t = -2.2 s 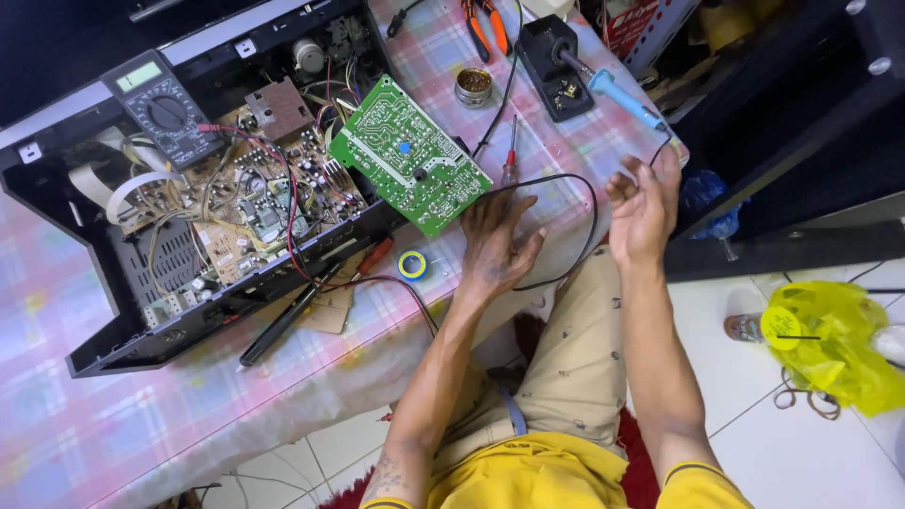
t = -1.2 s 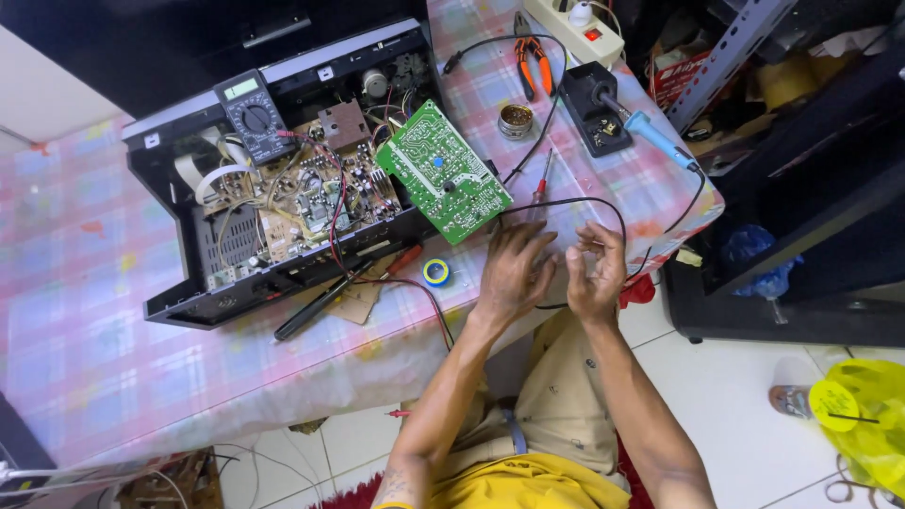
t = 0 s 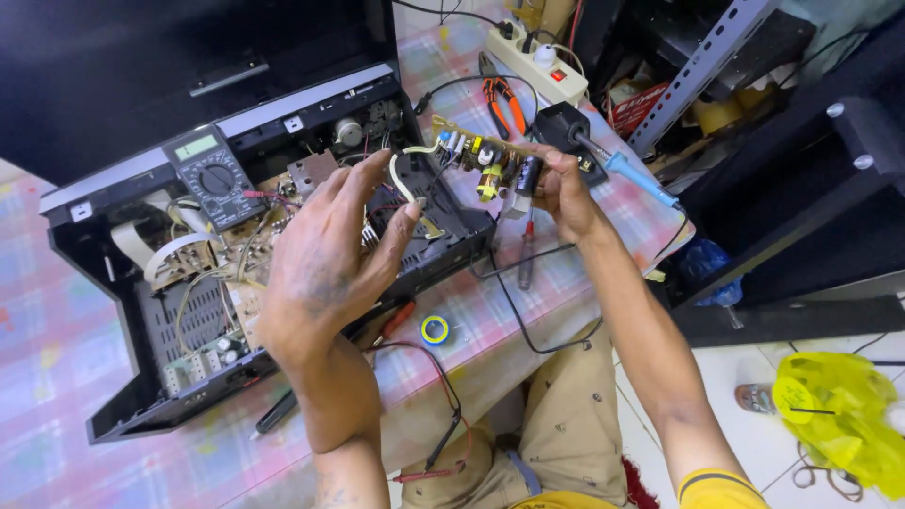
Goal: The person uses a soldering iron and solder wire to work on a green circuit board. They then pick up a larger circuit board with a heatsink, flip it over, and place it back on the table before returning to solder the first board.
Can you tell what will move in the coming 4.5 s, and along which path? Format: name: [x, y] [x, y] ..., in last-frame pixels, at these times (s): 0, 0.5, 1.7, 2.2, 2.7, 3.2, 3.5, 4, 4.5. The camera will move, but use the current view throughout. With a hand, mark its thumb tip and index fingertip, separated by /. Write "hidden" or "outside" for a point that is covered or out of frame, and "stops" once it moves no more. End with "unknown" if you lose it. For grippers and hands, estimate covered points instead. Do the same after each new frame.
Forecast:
green and tan circuit board with heatsink: [488, 160] [491, 176] [511, 175] [504, 181] [499, 180] [507, 177] [506, 169] [497, 165] [488, 167]
left hand: [412, 210]/[390, 155] [461, 179]/[433, 116] [475, 197]/[458, 170] [452, 191]/[444, 164] [446, 191]/[446, 182] [459, 196]/[455, 181] [455, 192]/[448, 184] [456, 196]/[449, 189] [450, 195]/[442, 132]
right hand: [550, 157]/[518, 151] [557, 169]/[504, 173] [580, 181]/[527, 173] [573, 191]/[540, 178] [579, 176]/[539, 188] [590, 185]/[547, 178] [586, 192]/[556, 156] [572, 180]/[552, 183] [561, 177]/[546, 186]

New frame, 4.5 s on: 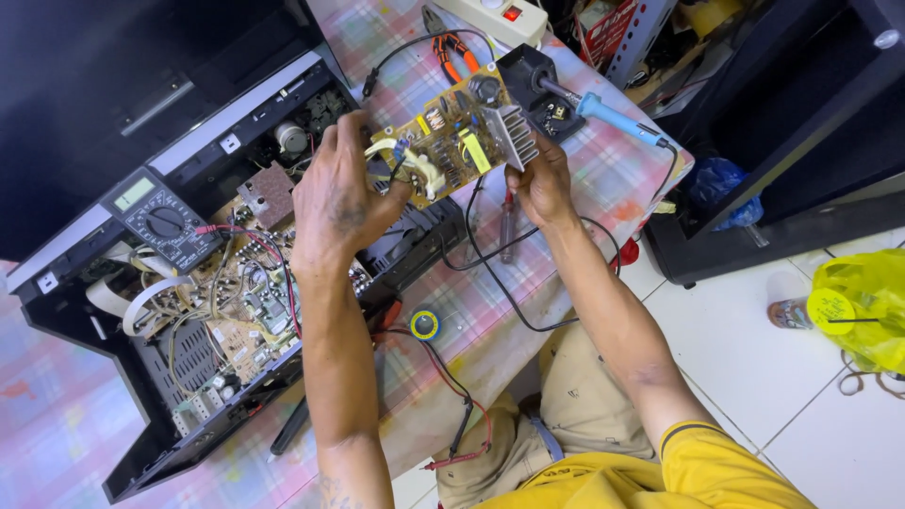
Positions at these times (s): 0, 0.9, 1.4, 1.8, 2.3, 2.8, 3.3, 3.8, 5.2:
green and tan circuit board with heatsink: [450, 137] [453, 161] [450, 157] [448, 157] [438, 162] [438, 163] [447, 169] stops
left hand: [392, 190]/[367, 122] [396, 210]/[387, 161] [396, 214]/[379, 167] [398, 211]/[377, 166] [395, 206]/[376, 159] [380, 202]/[378, 142] [387, 202]/[385, 148] [401, 207]/[400, 142] [410, 207]/[409, 135]
right hand: [528, 133]/[513, 147] [527, 162]/[495, 168] [522, 149]/[498, 163] [512, 151]/[544, 69] [461, 150]/[466, 78] [472, 158]/[472, 79] [482, 172]/[487, 101] [493, 189]/[518, 117] [477, 191]/[480, 135]

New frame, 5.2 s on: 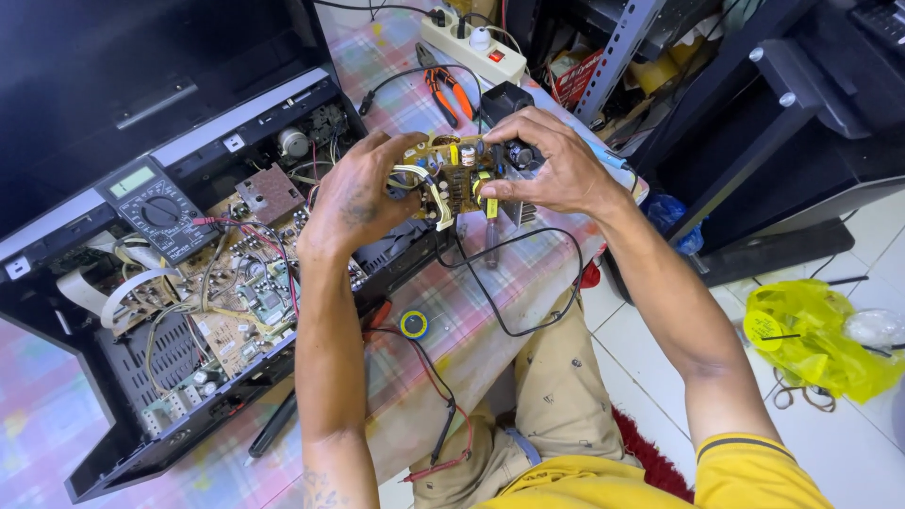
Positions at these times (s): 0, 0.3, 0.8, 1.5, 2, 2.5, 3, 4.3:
left hand: [421, 203]/[424, 140] [421, 199]/[423, 139] [405, 203]/[410, 143] [400, 205]/[404, 150] [397, 207]/[396, 152] [396, 206]/[396, 152] [399, 198]/[404, 145] [395, 209]/[383, 165]
right hand: [482, 191]/[487, 143] [483, 191]/[484, 137] [530, 219]/[562, 151] [504, 248]/[504, 229] [504, 246]/[503, 236] [526, 189]/[527, 182] [514, 193]/[509, 178] [502, 199]/[505, 177]

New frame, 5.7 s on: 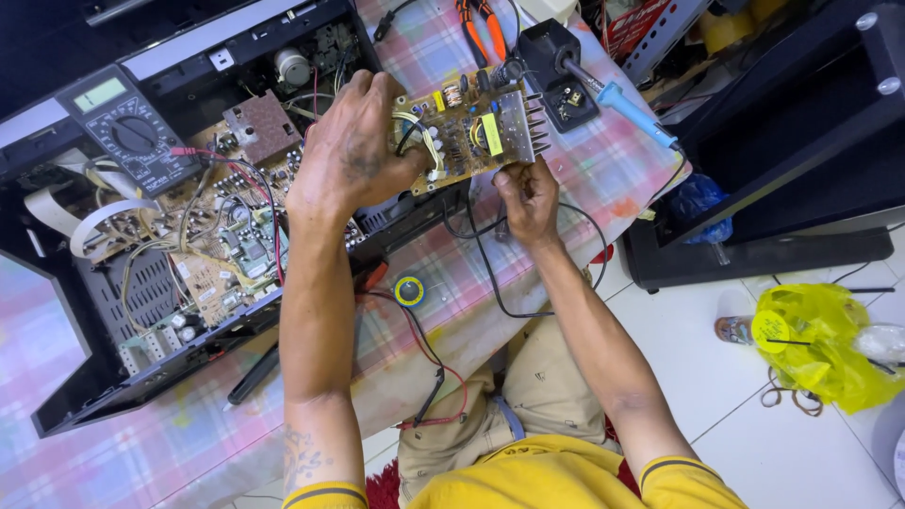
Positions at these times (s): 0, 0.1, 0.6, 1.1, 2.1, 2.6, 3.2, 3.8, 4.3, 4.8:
left hand: [421, 154]/[391, 107] [422, 155]/[391, 110] [411, 169]/[394, 108] [407, 172]/[390, 114] [404, 173]/[395, 116] [407, 169]/[394, 114] stops
right hand: [502, 179]/[505, 178] [498, 183]/[504, 177] [492, 185]/[500, 185] [496, 182]/[502, 166] [492, 178]/[485, 180] [480, 172]/[482, 165] [475, 164]/[478, 162] [481, 163]/[487, 161] [487, 163]/[490, 149] [479, 184]/[488, 157]

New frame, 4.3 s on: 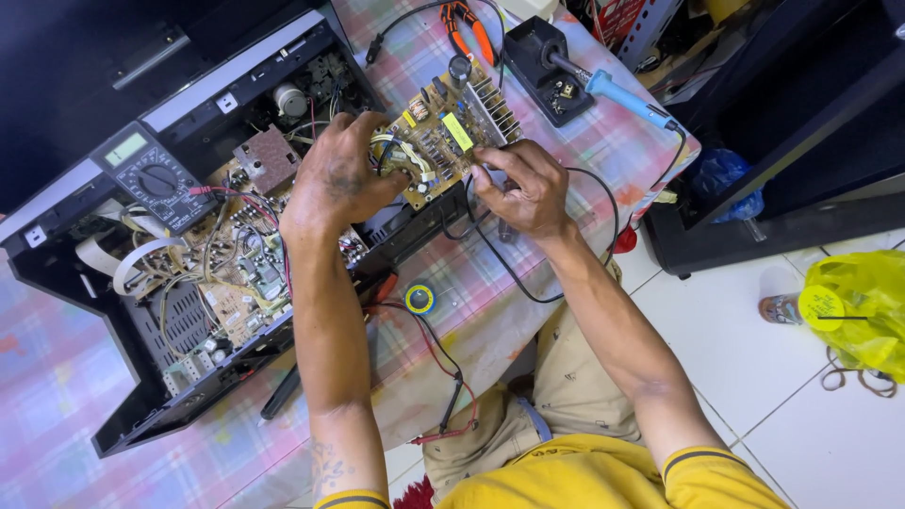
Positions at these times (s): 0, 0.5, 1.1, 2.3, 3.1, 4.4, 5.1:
green and tan circuit board with heatsink: [445, 133] [449, 135] [454, 133] [456, 136] [439, 229] [427, 240] [431, 240]
left hand: [400, 180]/[384, 126] [401, 178]/[387, 124] [399, 168]/[398, 104] [396, 174]/[395, 113] [334, 233]/[374, 167] [378, 261]/[361, 206] [417, 308]/[372, 195]
right hand: [472, 167]/[474, 153] [471, 188]/[476, 160] [486, 188]/[498, 189] [519, 191]/[531, 148] [484, 292]/[512, 239] [465, 299]/[479, 247] [468, 301]/[477, 245]

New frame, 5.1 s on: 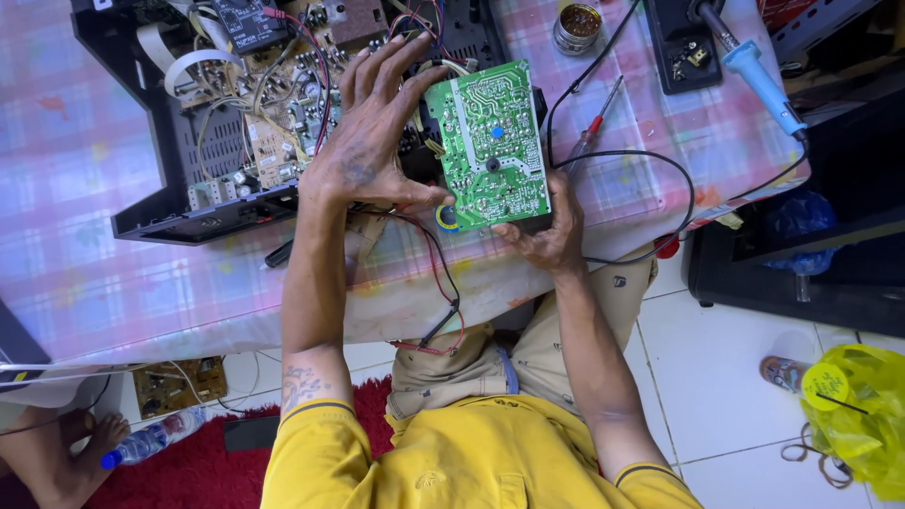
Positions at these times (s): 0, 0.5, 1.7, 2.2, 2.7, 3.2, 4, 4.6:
blue soldering iron: [749, 68] [749, 68] [586, 273] [562, 264] [553, 260] [551, 269] [573, 269] [547, 272]
left hand: [450, 208]/[451, 70] [456, 196]/[453, 65] stops
right hand: [499, 227]/[531, 175] [526, 224]/[582, 149] [589, 289]/[604, 264] [561, 283]/[579, 257] [559, 270]/[566, 252] [553, 288]/[562, 268] [578, 288]/[593, 267] [552, 287]/[563, 272]

